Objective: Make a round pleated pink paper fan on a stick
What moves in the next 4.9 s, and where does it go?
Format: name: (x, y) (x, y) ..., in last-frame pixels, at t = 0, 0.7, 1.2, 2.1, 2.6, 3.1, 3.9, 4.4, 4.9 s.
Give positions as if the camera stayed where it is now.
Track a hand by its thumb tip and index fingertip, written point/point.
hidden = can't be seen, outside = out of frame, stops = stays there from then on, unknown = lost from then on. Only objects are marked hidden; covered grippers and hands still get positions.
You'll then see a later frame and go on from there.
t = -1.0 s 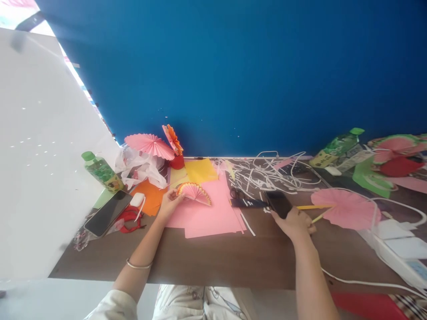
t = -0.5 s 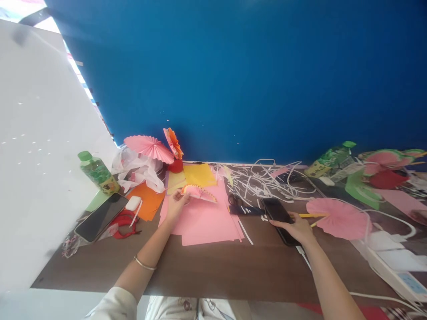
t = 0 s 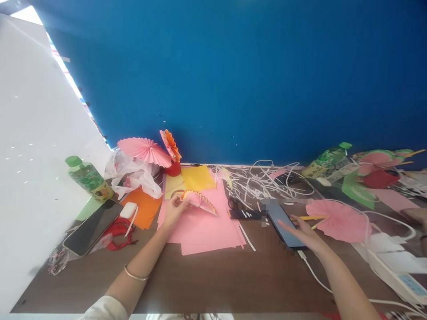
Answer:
left hand: (189, 199)/(188, 198) (190, 200)/(188, 201) (190, 201)/(188, 203) (191, 203)/(189, 205) (191, 202)/(189, 205) (192, 203)/(189, 205) (190, 202)/(188, 203) (193, 206)/(193, 205) (193, 204)/(197, 206)
right hand: (280, 220)/(287, 215) (300, 224)/(300, 219) (300, 246)/(292, 234) (302, 248)/(296, 239) (287, 240)/(282, 229) (304, 249)/(299, 243) (198, 209)/(196, 204) (207, 208)/(202, 205) (209, 205)/(204, 203)

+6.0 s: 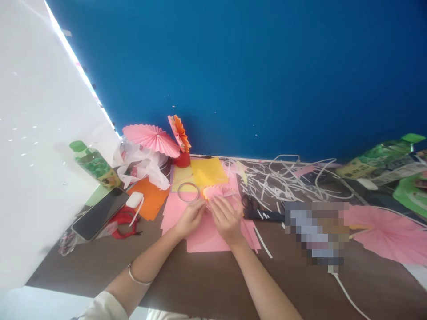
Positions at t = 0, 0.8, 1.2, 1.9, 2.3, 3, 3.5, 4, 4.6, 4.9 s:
left hand: (205, 207)/(211, 212) (205, 211)/(211, 213) (205, 209)/(207, 214) (205, 211)/(205, 218) (204, 211)/(208, 216) (204, 209)/(206, 216) (204, 209)/(206, 216) (204, 209)/(206, 217) (204, 207)/(211, 211) (199, 201)/(207, 203)
right hand: (212, 206)/(208, 202) (213, 211)/(208, 206) (215, 210)/(207, 204) (215, 210)/(208, 206) (212, 211)/(207, 205) (211, 210)/(205, 204) (213, 210)/(205, 205) (210, 210)/(205, 206) (217, 202)/(214, 201) (242, 193)/(241, 190)

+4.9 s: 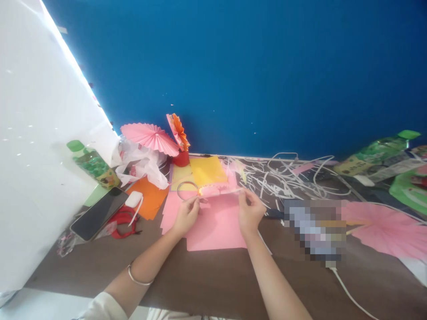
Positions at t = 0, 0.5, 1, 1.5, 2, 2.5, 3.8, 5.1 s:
left hand: (199, 199)/(206, 202) (198, 198)/(205, 199) (202, 201)/(209, 199) (203, 199)/(209, 201) (202, 199)/(205, 203) (201, 198)/(205, 201) (210, 204)/(204, 200) (208, 205)/(204, 203)
right hand: (242, 191)/(240, 188) (225, 198)/(222, 194) (219, 202)/(215, 199) (217, 201)/(214, 199) (218, 201)/(212, 199) (218, 204)/(213, 202) (215, 206)/(210, 204) (213, 205)/(210, 205)

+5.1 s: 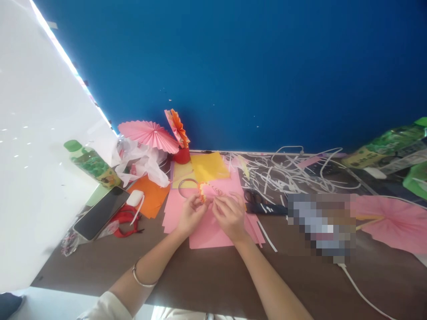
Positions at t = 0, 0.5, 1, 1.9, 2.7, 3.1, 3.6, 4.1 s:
pink pleated paper fan with yellow-orange edge: (213, 190) (210, 190) (210, 190) (209, 190) (208, 190) (205, 190) (202, 190) (200, 188)
left hand: (210, 202)/(206, 201) (210, 200)/(204, 199) (210, 201)/(203, 199) (209, 200)/(205, 198) (209, 199)/(208, 199) (206, 196)/(204, 197) (201, 194)/(199, 195) (207, 197)/(206, 198)
right hand: (216, 203)/(212, 203) (217, 199)/(213, 198) (216, 203)/(210, 200) (217, 202)/(212, 199) (218, 197)/(215, 196) (243, 188)/(242, 187) (219, 199)/(215, 199) (216, 202)/(209, 198)

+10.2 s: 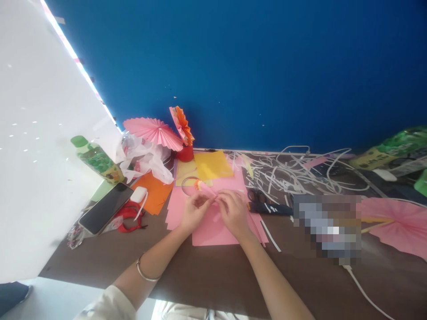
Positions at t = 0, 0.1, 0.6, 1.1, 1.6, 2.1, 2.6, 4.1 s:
pink pleated paper fan with yellow-orange edge: (206, 189) (206, 189) (206, 188) (204, 188) (201, 185) (200, 184) (207, 184) (200, 183)
left hand: (214, 199)/(212, 200) (214, 199)/(211, 200) (212, 197)/(210, 199) (212, 197)/(210, 198) (202, 190)/(202, 189) (199, 188)/(199, 188) (205, 194)/(201, 183) (190, 183)/(187, 179)
right hand: (219, 199)/(217, 200) (219, 199)/(217, 200) (219, 198)/(218, 201) (216, 201)/(215, 199) (233, 192)/(232, 193) (246, 188)/(254, 179) (231, 190)/(232, 185) (260, 210)/(258, 215)

